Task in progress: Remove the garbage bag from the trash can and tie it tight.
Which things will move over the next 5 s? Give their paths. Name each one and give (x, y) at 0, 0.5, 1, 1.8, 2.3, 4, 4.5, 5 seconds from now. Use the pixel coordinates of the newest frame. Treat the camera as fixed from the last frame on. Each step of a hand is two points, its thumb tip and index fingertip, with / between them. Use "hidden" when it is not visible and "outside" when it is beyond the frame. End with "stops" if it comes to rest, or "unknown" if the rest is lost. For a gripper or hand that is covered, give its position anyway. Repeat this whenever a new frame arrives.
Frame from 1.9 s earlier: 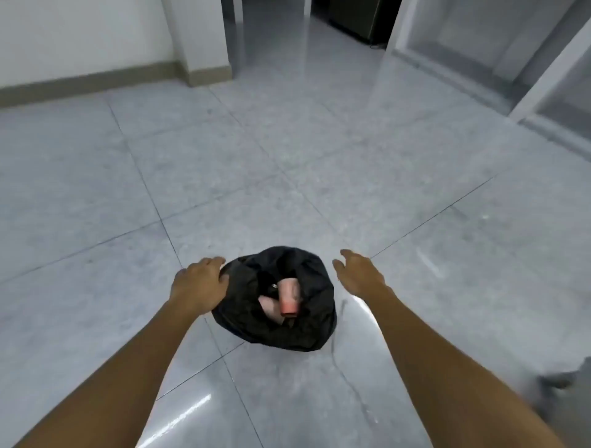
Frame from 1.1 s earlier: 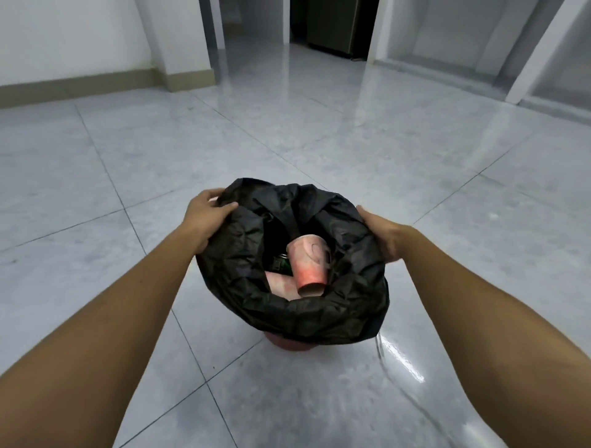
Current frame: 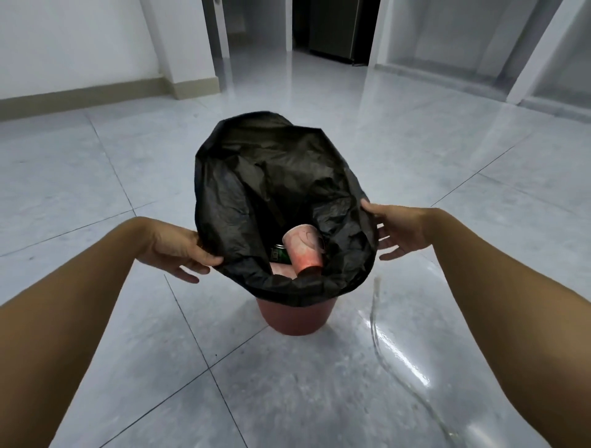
black garbage bag: (284, 209) (299, 195) (290, 200) (294, 211) (299, 196) (296, 213) (285, 214) (293, 208)
clear plastic tie strip: (384, 366) (384, 366) (384, 366) (384, 366) (384, 366) (344, 230) (341, 235) (308, 239)
left hand: (220, 266)/(229, 263) (177, 169)/(155, 183) (223, 237)/(195, 209) (288, 183)/(288, 171) (290, 188)/(279, 167) (278, 196)/(273, 188) (267, 189)/(262, 204) (297, 211)/(286, 205)
right hand: (356, 204)/(359, 234) (409, 169)/(432, 169) (371, 185)/(391, 155) (316, 114)/(305, 149) (334, 167)/(328, 161) (316, 188)/(316, 199) (312, 218)/(318, 230) (307, 210)/(301, 219)

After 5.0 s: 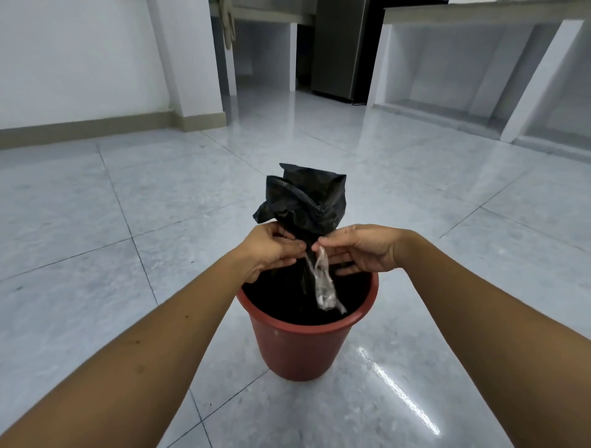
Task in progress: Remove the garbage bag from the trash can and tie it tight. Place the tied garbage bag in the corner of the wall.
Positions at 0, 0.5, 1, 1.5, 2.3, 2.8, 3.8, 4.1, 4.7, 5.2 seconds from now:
black garbage bag: (303, 242) (304, 240) (306, 249) (306, 249) (310, 251) (306, 184) hidden hidden outside outside
clear plastic tie strip: (322, 277) (318, 259) (318, 245) (329, 240) hidden hidden hidden outside outside outside
left hand: (307, 244)/(294, 238) (318, 247)/(302, 230) (282, 252)/(275, 247) (264, 257)/(270, 223) (278, 240)/(270, 231) (259, 174)/(263, 173) unknown
right hand: (318, 244)/(311, 253) (312, 236)/(305, 234) (365, 226)/(366, 224) (382, 195)/(372, 222) (355, 219)/(369, 234) (352, 129)/(369, 132) unknown

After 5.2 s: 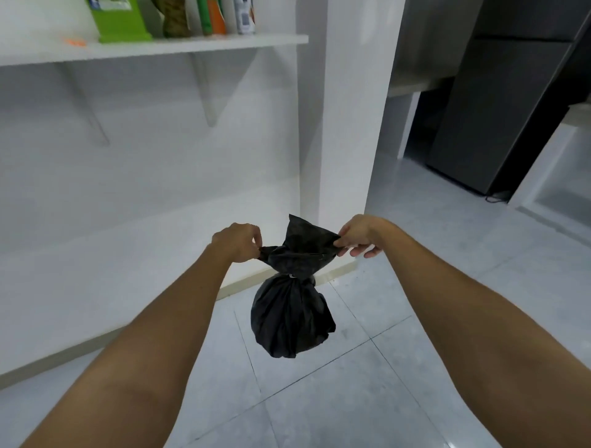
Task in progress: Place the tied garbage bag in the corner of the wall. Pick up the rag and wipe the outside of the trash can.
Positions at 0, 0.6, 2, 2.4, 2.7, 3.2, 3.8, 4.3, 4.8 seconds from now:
black garbage bag: (293, 292) (299, 261) stops
clear plastic tie strip: (293, 276) hidden (297, 230) hidden hidden hidden hidden hidden hidden
left hand: (261, 253)/(263, 248) (283, 244)/(284, 249) (295, 204)/(291, 194) (332, 184)/(331, 170) (374, 212)/(380, 197) outside unknown
right hand: (334, 244)/(336, 250) (316, 242)/(310, 240) (320, 191)/(323, 181) (366, 188)/(374, 177) (425, 234)/(444, 223) unknown

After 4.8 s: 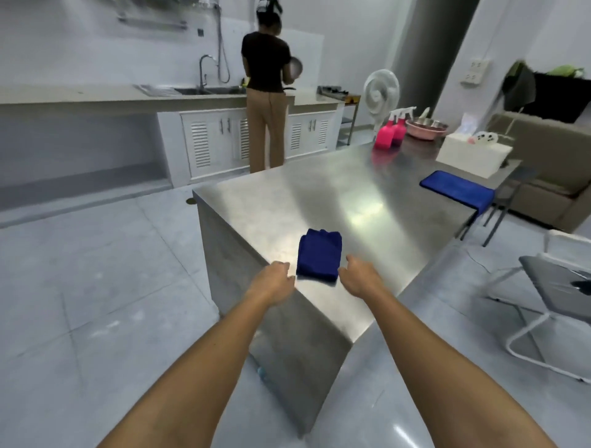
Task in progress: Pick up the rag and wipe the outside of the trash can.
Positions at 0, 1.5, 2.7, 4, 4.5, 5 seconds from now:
dark blue rag: (319, 255) (164, 426) outside outside outside outside
left hand: (291, 276)/(285, 273) outside outside outside outside outside
right hand: (346, 269)/(348, 263) (163, 408)/(156, 420) outside outside outside outside

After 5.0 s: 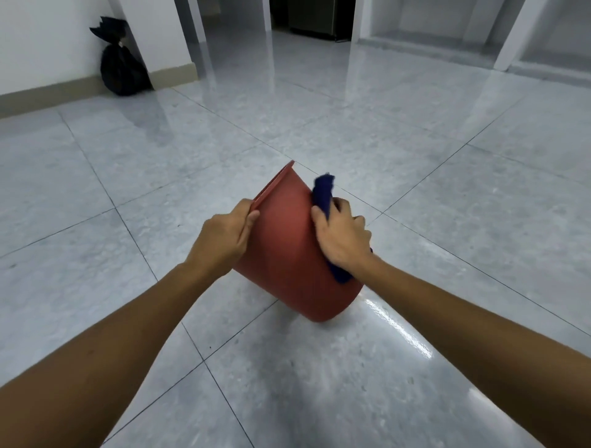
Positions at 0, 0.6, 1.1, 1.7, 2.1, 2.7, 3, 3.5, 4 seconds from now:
red plastic trash can: (294, 246) (291, 262) (296, 242) (297, 238) (309, 248) (319, 252) (323, 259) (320, 255) (330, 238)
dark blue rag: (329, 220) (309, 225) (331, 227) (340, 231) (344, 226) (342, 217) (343, 214) (335, 225) (356, 222)
left hand: (254, 207)/(252, 207) (257, 189)/(260, 215) (276, 171)/(281, 196) (260, 192)/(264, 223) (273, 181)/(285, 203) (267, 217)/(275, 234) (270, 213)/(277, 229) (280, 196)/(283, 219) (286, 207)/(282, 224)
right hand: (317, 206)/(325, 202) (275, 228)/(273, 199) (317, 200)/(317, 189) (337, 202)/(336, 203) (327, 197)/(325, 197) (318, 181)/(314, 174) (313, 199)/(313, 171) (306, 217)/(306, 193) (347, 190)/(344, 186)

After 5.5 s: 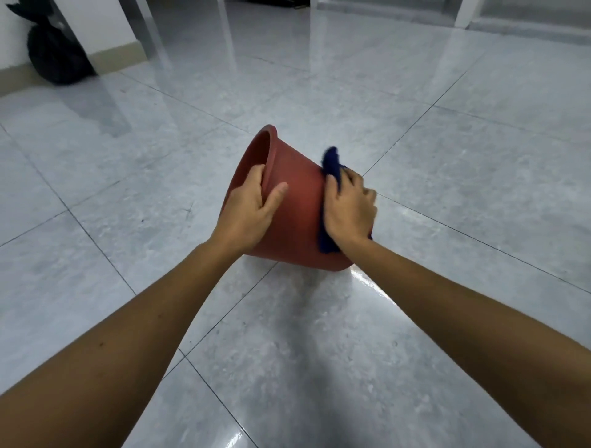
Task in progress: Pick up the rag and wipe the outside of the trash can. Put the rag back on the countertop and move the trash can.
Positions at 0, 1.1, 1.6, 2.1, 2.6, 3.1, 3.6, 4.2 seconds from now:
red plastic trash can: (295, 203) (306, 231) (296, 217) (295, 160) stops
dark blue rag: (332, 201) (361, 224) (381, 231) hidden hidden hidden hidden hidden
left hand: (282, 182)/(276, 183) (246, 187)/(250, 193) (235, 212)/(238, 203) unknown
right hand: (336, 176)/(339, 166) (361, 187)/(350, 188) (398, 211)/(384, 213) unknown

